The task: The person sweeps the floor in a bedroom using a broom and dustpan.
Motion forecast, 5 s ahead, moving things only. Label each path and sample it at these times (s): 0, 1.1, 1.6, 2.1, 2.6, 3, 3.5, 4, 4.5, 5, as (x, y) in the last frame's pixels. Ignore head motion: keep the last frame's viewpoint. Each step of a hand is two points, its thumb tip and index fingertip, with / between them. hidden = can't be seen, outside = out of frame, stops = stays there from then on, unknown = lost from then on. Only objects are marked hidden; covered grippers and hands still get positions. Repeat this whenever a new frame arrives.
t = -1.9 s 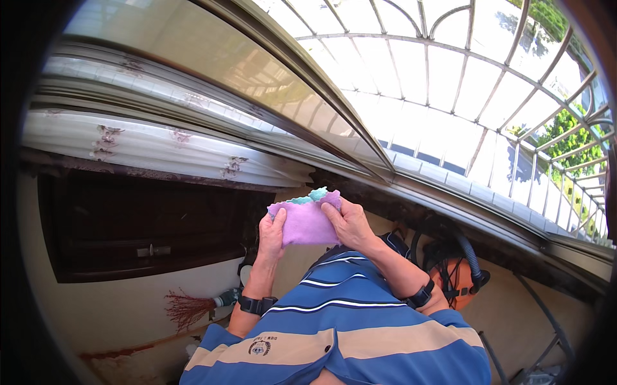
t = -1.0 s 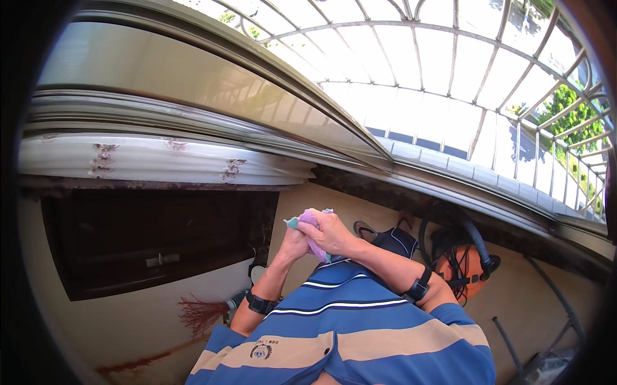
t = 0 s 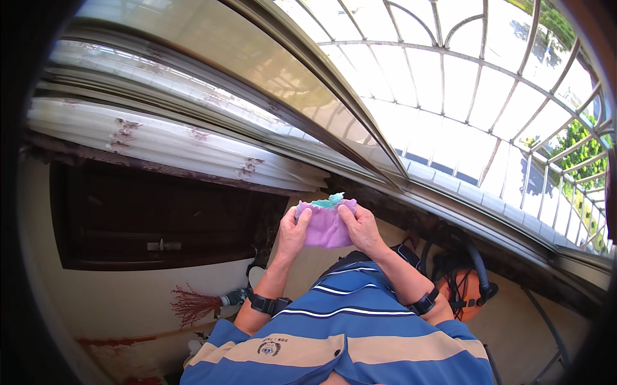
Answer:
purple and teal cloth: (326, 222) (320, 213) (335, 220) (341, 213) (317, 218) (330, 222) (314, 212) (344, 223) (357, 235) (331, 244)
left hand: (311, 208)/(313, 210) (335, 222)/(335, 211) (341, 214)/(334, 225) (337, 217)/(337, 199) (317, 202)/(344, 209) (313, 203)/(330, 203) (306, 203)/(316, 197) (347, 226)/(354, 211) (326, 216)/(333, 208) (317, 205)/(319, 203)
right hand: (339, 206)/(335, 207) (341, 207)/(329, 209) (338, 208)/(324, 211) (338, 206)/(319, 208) (319, 213)/(305, 223) (327, 210)/(325, 213) (342, 201)/(339, 199) (359, 195)/(346, 207) (334, 214)/(328, 212) (326, 233)/(320, 230)

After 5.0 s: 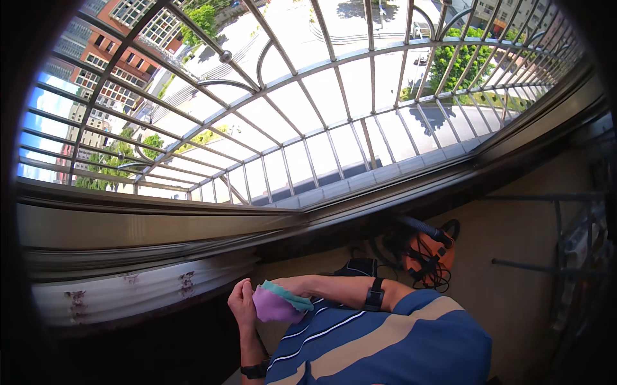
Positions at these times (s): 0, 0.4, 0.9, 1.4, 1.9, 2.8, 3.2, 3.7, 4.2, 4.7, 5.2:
purple and teal cloth: (280, 303) (271, 294) (271, 311) (237, 358) (216, 359) (178, 361) (177, 363) (165, 349) (173, 350) (172, 358) (161, 353)
dark wooden door: (149, 351) (149, 351) (149, 351) (149, 351) (149, 351) (149, 366) (154, 368) (138, 351) (136, 342) (140, 330) (139, 327)
left hand: (248, 282)/(249, 279) (257, 300)/(260, 297) (259, 319)/(261, 315) (246, 360)/(248, 357) (216, 372)/(220, 370) (174, 384)/(180, 383) (178, 379)/outside (163, 370)/(169, 372) (155, 357)/(154, 361) (149, 343)/(148, 343) (156, 351)/(154, 350)
right hand: (267, 298)/(262, 299) (266, 284)/(262, 288) (261, 305)/(258, 308) (230, 357)/(232, 357) (210, 353)/(211, 352) (183, 365)/(182, 366) (184, 367)/(181, 367) (170, 351)/(168, 352) (176, 355)/(174, 353) (176, 364)/(174, 361) (159, 352)/(160, 352)

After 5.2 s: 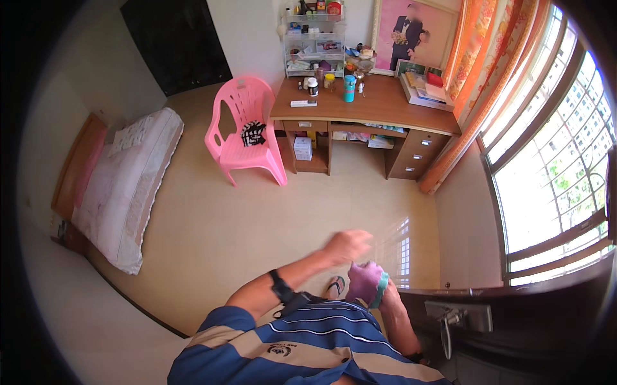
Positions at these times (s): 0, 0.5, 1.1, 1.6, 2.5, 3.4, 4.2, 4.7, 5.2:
purple and teal cloth: (366, 284) (353, 183) (368, 144) (379, 112) (389, 124) (355, 92) (355, 92) (333, 100) (345, 99)
white remote control: (304, 103) (304, 103) (307, 100) (296, 102) (294, 95) stops
left hand: (366, 246)/(368, 234) (275, 173)/(272, 171) (298, 109)/(298, 100) (290, 113)/(287, 112) (285, 113)/(281, 116) (295, 120)/(294, 124) (287, 128)/(286, 133) (287, 122)/(286, 127) (314, 107)/(316, 115)
right hand: (372, 272)/(364, 266) (361, 173)/(353, 171) (378, 132)/(369, 134) (383, 103)/(378, 108) (389, 116)/(388, 118) (353, 87)/(357, 80) (352, 83)/(360, 73) (333, 110)/(332, 103) (349, 104)/(347, 105)

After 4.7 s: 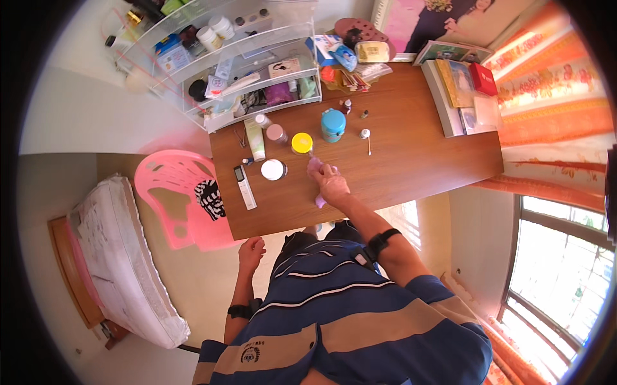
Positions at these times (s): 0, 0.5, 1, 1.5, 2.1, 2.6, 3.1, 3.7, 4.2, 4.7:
purple and teal cloth: (317, 179) (344, 193) (282, 231) (314, 220) (290, 217) (275, 232) (277, 230) (307, 237) (297, 238) (279, 244)
cotton swab: (369, 146) (369, 146) (370, 141) (323, 184) (282, 191) (264, 212) (266, 209) (309, 212) (294, 213) (280, 220)
small clear plastic bag: (376, 72) (376, 72) (376, 72) (376, 72) (376, 72) (367, 73) (382, 77) (327, 219) (318, 230) (296, 235)
left hand: (261, 239)/(262, 238) (293, 216)/(299, 215) (276, 211)/(286, 214) (320, 198)/(323, 200) (291, 193)/(296, 195) (271, 211)/(276, 212) (273, 209)/(279, 211) (317, 217)/(321, 221) (299, 216)/(302, 222) (279, 222)/(282, 226)
right hand: (321, 185)/(314, 171) (350, 187)/(345, 183) (370, 144)/(374, 145) (331, 190)/(333, 188) (362, 115)/(360, 99) (373, 71)/(375, 65) (398, 82)/(399, 76) (331, 208)/(330, 202) (323, 210)/(323, 207) (399, 181)/(411, 169)

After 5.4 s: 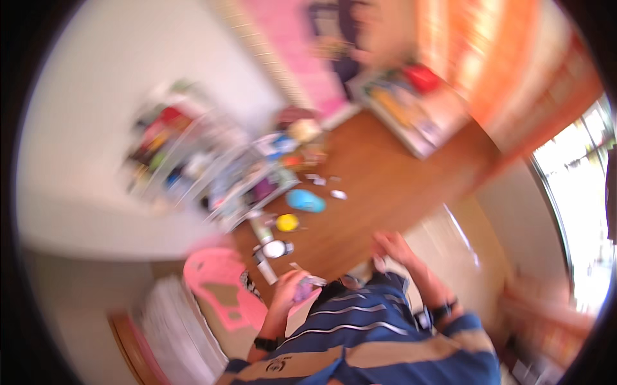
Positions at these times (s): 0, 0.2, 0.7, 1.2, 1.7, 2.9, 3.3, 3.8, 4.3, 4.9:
purple and teal cloth: (303, 289) (304, 293) (300, 310) (338, 346) (385, 368) (469, 375) outside outside outside hidden
dark wooden door: outside outside outside outside outside hidden hidden hidden (534, 383) (534, 383)
cotton swab: (293, 274) (298, 270) (298, 289) (347, 332) (402, 357) (485, 370) (488, 384) outside outside hidden
small clear plastic bag: (317, 282) (318, 284) (312, 306) (349, 347) (397, 370) (469, 380) outside outside outside hidden
left hand: (304, 271)/(307, 274) (302, 276)/(307, 279) (301, 294)/(307, 297) (349, 338)/(351, 338) (399, 360)/(396, 362) (481, 374)/(475, 376) outside outside outside unknown
right hand: (377, 235)/(377, 242) (360, 266)/(360, 261) (381, 300)/(382, 293) (421, 378)/(425, 372) outside outside outside outside unknown

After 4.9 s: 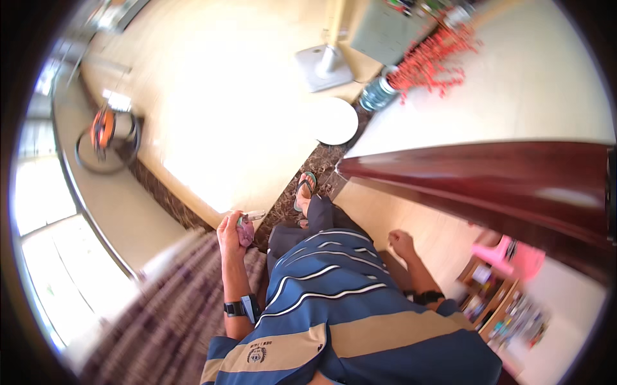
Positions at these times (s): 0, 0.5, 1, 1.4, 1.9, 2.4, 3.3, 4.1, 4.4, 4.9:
purple and teal cloth: (245, 230) (223, 179) (262, 194) (293, 190) (302, 179) (298, 179) (270, 199) (307, 192) (340, 201) (392, 215)
dark wooden door: (387, 373) (387, 373) (387, 373) (387, 373) (390, 365) (392, 367) (404, 368) (386, 368) (378, 370) (352, 375)
cotton swab: (269, 226) (228, 152) (277, 167) (310, 163) (315, 155) (311, 155) (281, 172) (322, 170) (360, 189) hidden
small clear plastic bag: (256, 216) (243, 178) (284, 198) (312, 192) (320, 182) (315, 182) (290, 199) (320, 196) (348, 209) hidden
left hand: (238, 209)/(243, 213) (233, 160)/(235, 166) (280, 177)/(280, 181) (311, 174)/(309, 179) (318, 163)/(316, 169) (313, 163)/(311, 168) (285, 179)/(283, 186) (323, 179)/(322, 184) (358, 195)/(353, 198) (405, 215)/(402, 216)
right hand: (393, 233)/(393, 232) (408, 323)/(419, 329) (399, 340)/(413, 345) (434, 337)/(442, 344) (444, 337)/(448, 338) (444, 337)/(449, 340) (448, 338)/(454, 338) (440, 344)/(445, 345) (437, 347)/(440, 348) (417, 358)/(420, 361)

